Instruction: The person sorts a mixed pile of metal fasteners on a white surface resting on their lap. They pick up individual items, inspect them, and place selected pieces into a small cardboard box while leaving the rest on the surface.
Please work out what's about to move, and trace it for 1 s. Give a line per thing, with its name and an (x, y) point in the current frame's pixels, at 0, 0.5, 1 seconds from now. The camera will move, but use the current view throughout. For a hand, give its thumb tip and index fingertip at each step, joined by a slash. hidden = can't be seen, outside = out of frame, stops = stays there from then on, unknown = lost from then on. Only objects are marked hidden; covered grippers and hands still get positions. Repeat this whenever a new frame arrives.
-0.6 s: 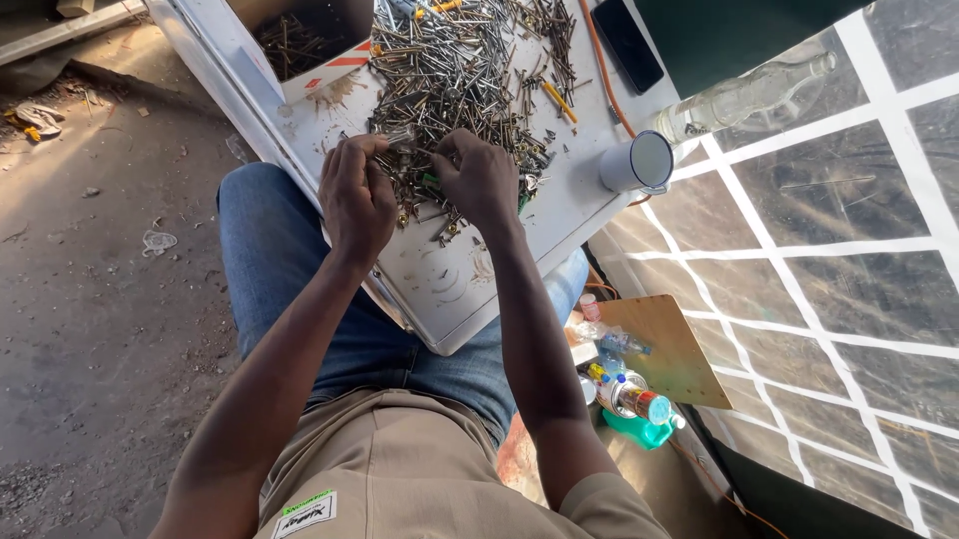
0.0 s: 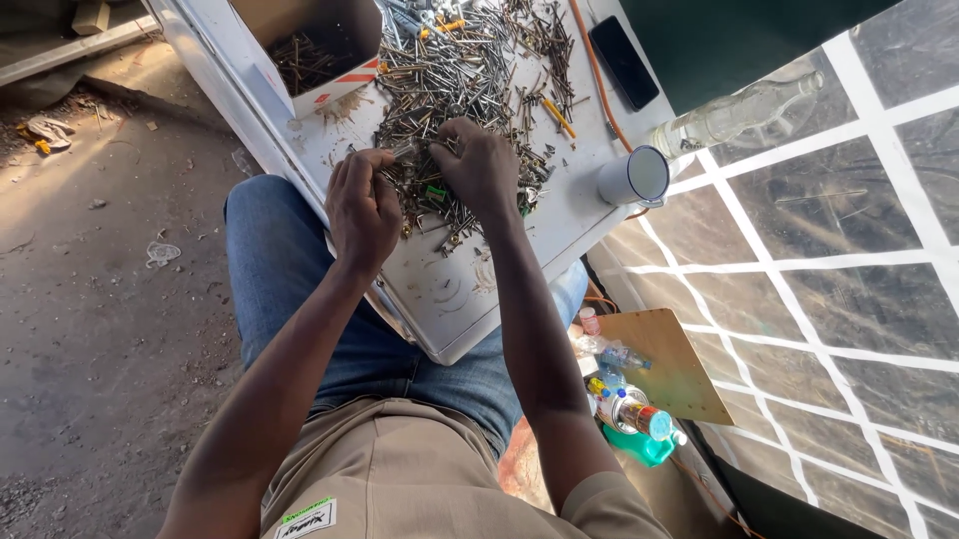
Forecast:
right hand: (431, 149)/(439, 138) (465, 151)/(465, 150) (428, 175)/(434, 171)

